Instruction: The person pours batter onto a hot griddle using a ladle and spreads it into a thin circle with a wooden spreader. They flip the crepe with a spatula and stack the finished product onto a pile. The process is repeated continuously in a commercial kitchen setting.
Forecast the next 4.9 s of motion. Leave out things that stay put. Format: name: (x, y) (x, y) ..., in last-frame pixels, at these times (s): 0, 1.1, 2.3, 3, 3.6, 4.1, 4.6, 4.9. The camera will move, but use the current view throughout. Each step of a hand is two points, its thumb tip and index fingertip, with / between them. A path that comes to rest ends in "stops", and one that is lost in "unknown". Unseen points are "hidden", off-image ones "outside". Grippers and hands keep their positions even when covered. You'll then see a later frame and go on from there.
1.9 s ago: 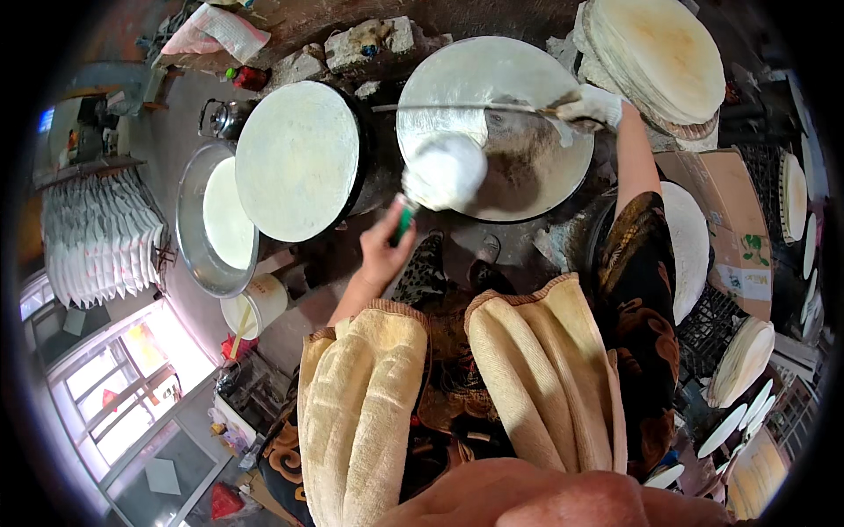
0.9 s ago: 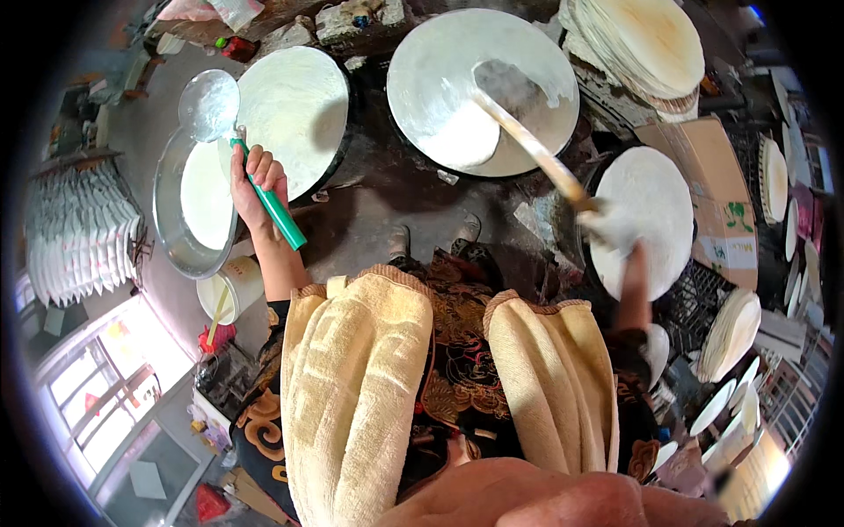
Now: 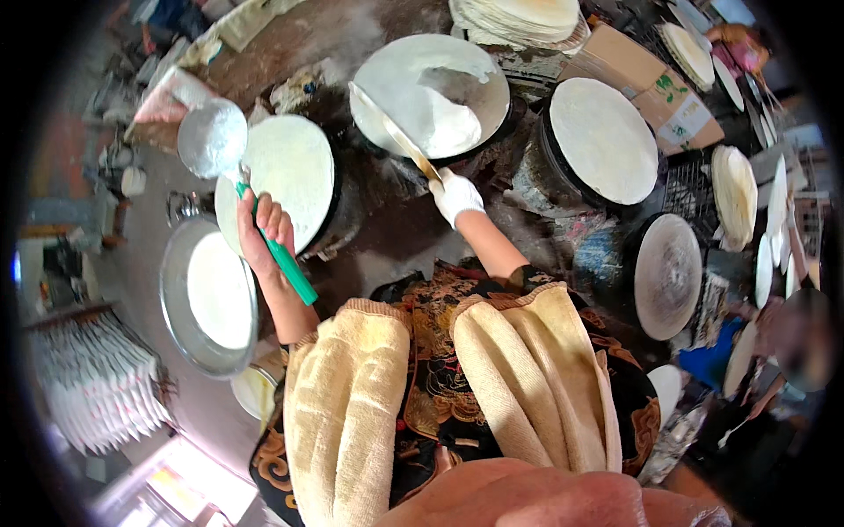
metal ladle with green handle: (219, 149) (301, 91) (384, 115) (382, 94) (395, 95) (368, 73) (310, 229) (285, 328)
long flat wooden spreader: (397, 133) (480, 120) (489, 115) (483, 105) (427, 102) (453, 153) (333, 255) (305, 355)
left hand: (243, 194)/(252, 207) (315, 145)/(324, 125) (381, 153)/(380, 158) (389, 117)/(388, 118) (404, 111)/(405, 117) (375, 111)/(370, 131) (331, 251)/(334, 258) (317, 339)/(319, 350)
right hand: (442, 179)/(449, 177) (512, 153)/(518, 154) (490, 141)/(487, 136) (494, 145)/(487, 137) (453, 149)/(448, 148) (465, 170)/(462, 165) (351, 254)/(349, 249) (305, 281)/(303, 277)

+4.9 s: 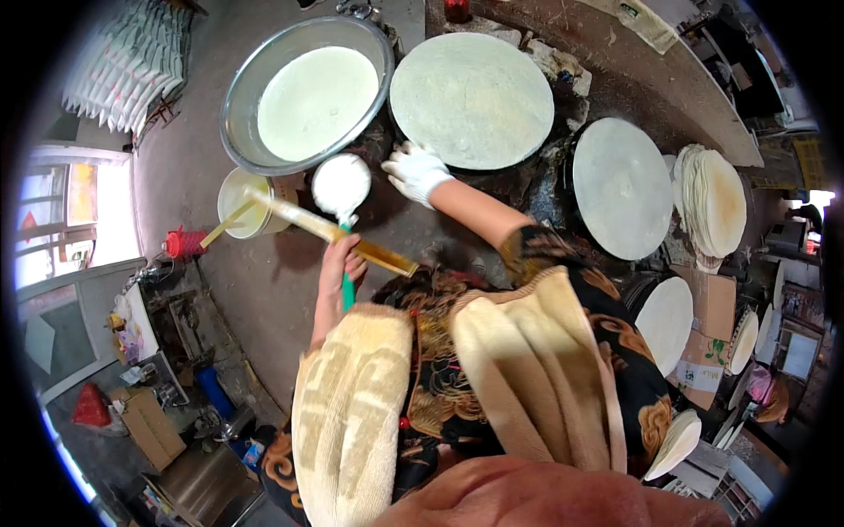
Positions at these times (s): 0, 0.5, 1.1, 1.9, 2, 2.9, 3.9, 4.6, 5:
metal ladle with green handle: (343, 194) (317, 187) (352, 150) (303, 127) (305, 124) (201, 9) (331, 45) (629, 386) (580, 446)
long flat wooden spreader: (332, 233) (312, 228) (322, 168) (320, 130) (328, 121) (281, 18) (419, 111) (543, 403) (542, 448)
left hand: (357, 234)/(347, 243) (330, 227)/(324, 244) (366, 181)/(360, 190) (306, 139)/(307, 144) (310, 135)/(310, 140) (210, 31)/(212, 32) (311, 71)/(306, 76) (589, 366)/(591, 371) (576, 429)/(574, 428)
right hand: (394, 175)/(393, 170) (445, 187)/(443, 180) (377, 210)/(374, 185) (345, 136)/(353, 143) (349, 134)/(356, 141) (323, 57)/(323, 61) (459, 181)/(468, 179) (494, 427)/(493, 408) (502, 446)/(509, 431)

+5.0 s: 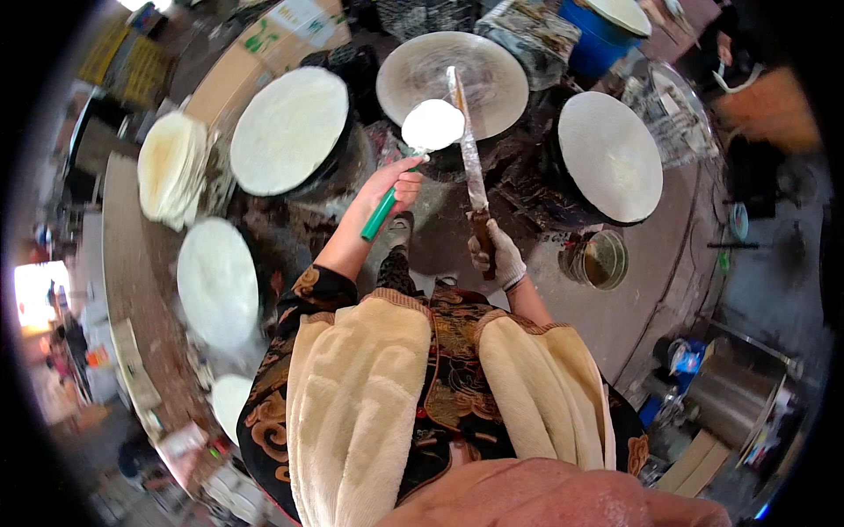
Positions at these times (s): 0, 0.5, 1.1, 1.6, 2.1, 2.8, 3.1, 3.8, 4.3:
metal ladle with green handle: (430, 133) (506, 71) (470, 47) (441, 42) (397, 56) (387, 91) (379, 115) (434, 120) (258, 87)
long flat wooden spreader: (471, 165) (518, 131) (482, 79) (461, 65) (444, 70) (443, 69) (448, 65) (449, 96) (457, 102)
left hand: (414, 157)/(409, 168) (496, 85)/(496, 88) (441, 64)/(462, 48) (413, 64)/(429, 44) (383, 88)/(389, 61) (385, 130)/(374, 103) (380, 156)/(367, 129) (405, 160)/(402, 131) (284, 121)/(292, 131)
right hand: (493, 220)/(472, 221) (509, 166)/(503, 170) (465, 112)/(467, 115) (453, 108)/(455, 111) (471, 107)/(470, 114) (487, 88)/(484, 91) (494, 75)/(487, 77) (513, 80)/(510, 86) (525, 81)/(520, 89)

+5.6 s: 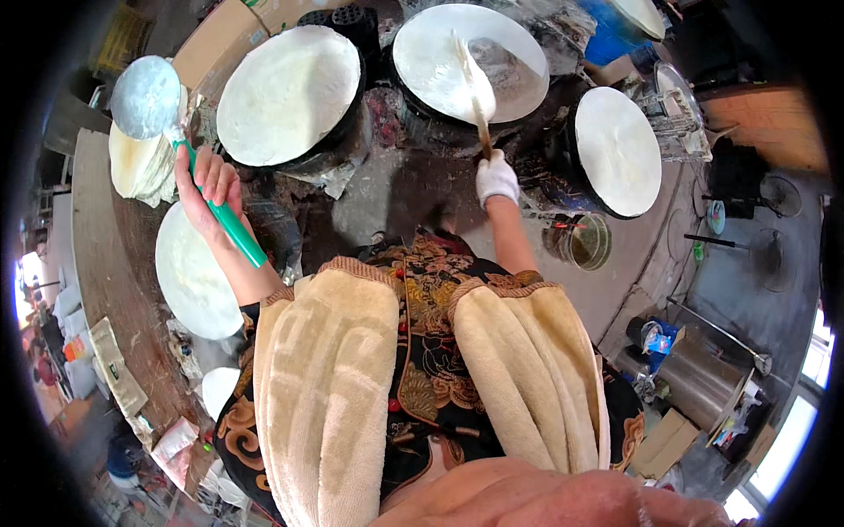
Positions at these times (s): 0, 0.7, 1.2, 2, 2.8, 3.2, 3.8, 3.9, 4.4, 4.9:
metal ladle with green handle: (153, 108) (200, 66) (262, 25) (321, 5) (385, 39) (411, 69) (434, 51) (444, 46) (445, 45) (433, 27)
long flat wooden spreader: (475, 95) (499, 87) (518, 78) (534, 87) (522, 82) (520, 88) (523, 85) (513, 87) (478, 63) (486, 125)
left hand: (178, 148)/(194, 166) (212, 121)/(228, 121) (260, 90)/(282, 69) (309, 69)/(335, 49) (372, 89)/(383, 89) (397, 106)/(405, 106) (432, 66)/(429, 73) (442, 64)/(440, 68) (455, 60)/(455, 65) (437, 59)/(435, 66)
right hand: (483, 157)/(490, 156) (503, 132)/(508, 130) (532, 130)/(536, 130) (550, 135)/(554, 136) (516, 102)/(511, 99) (508, 122)/(505, 116) (524, 123)/(520, 118) (511, 127)/(510, 119) (492, 114)/(487, 108) (491, 143)/(487, 134)

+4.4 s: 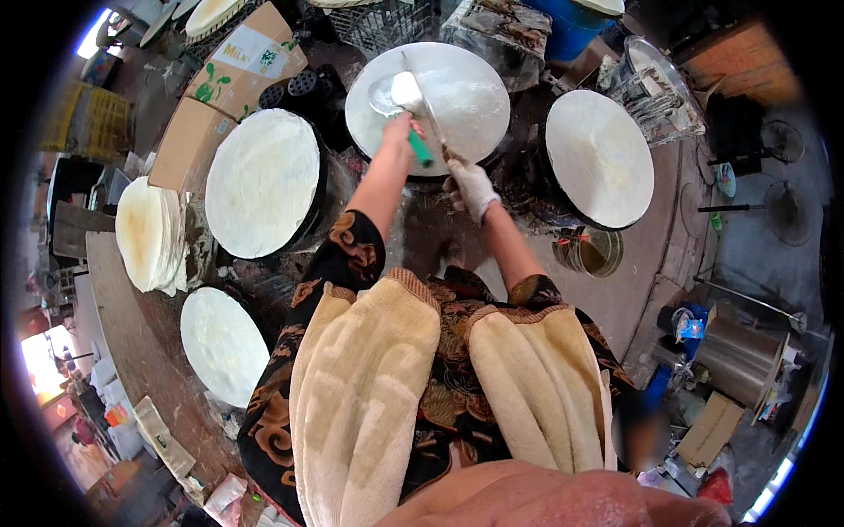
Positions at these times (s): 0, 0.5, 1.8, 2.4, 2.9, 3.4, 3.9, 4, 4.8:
metal ladle with green handle: (393, 100) (361, 100) (285, 401) (267, 402) (239, 404) (235, 389) (230, 382) (226, 380) (216, 373)
long flat wooden spreader: (427, 112) (449, 176) (320, 421) (303, 423) (270, 428) (268, 408) (262, 399) (257, 396) (249, 399)
thin round crepe: (262, 183) (262, 183) (275, 178) (264, 183) (264, 172) (276, 182) (245, 197) (234, 194) (149, 232)
left hand: (406, 113)/(408, 118) (374, 132)/(375, 140) (316, 417)/(328, 428) (300, 417)/(311, 428) (269, 420)/(279, 430) (265, 404)/(277, 416) (258, 396)/(269, 404) (252, 392)/(263, 402) (248, 390)/(260, 403)
right hand: (453, 162)/(450, 155) (457, 195)/(453, 183) (287, 103)/(292, 84) (268, 108)/(271, 95) (277, 89)/(280, 81) (251, 124)/(254, 111) (213, 156)/(211, 146) (206, 140)/(205, 133) (134, 154)/(140, 129)

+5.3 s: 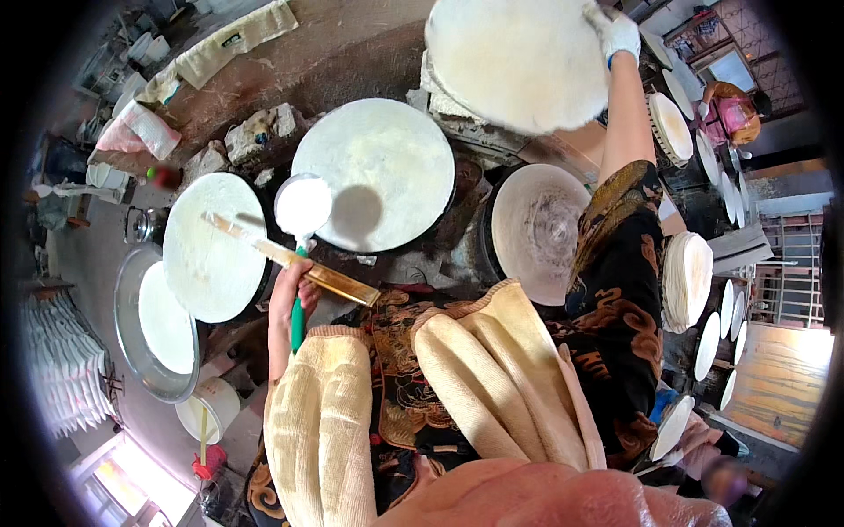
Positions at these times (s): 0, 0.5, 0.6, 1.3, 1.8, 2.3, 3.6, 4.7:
metal ladle with green handle: (303, 213) (280, 209) (274, 213) (173, 211) (165, 291) (169, 217) (413, 138) (375, 155)
long flat wooden spreader: (291, 260) (278, 261) (274, 268) (185, 278) (177, 329) (162, 259) (383, 173) (349, 200)
thin round crepe: (517, 55) (503, 42) (501, 55) (485, 59) stops
brown stained wiping rag: (262, 128) (262, 128) (262, 128) (262, 128) (259, 127) (322, 110) (526, 278) (466, 255)
left hand: (306, 259)/(300, 275) (287, 262)/(284, 279) (282, 266)/(280, 284) (198, 280)/(205, 276) (188, 319)/(189, 329) (186, 261)/(187, 268) (388, 168)/(374, 181) (365, 202)/(361, 209)
right hand: (583, 13)/(593, 11) (512, 72)/(509, 65) (511, 92)/(509, 87) (478, 100)/(479, 85) (261, 139)/(268, 116) (347, 119)/(337, 121) (516, 282)/(528, 276) (471, 269)/(467, 259)

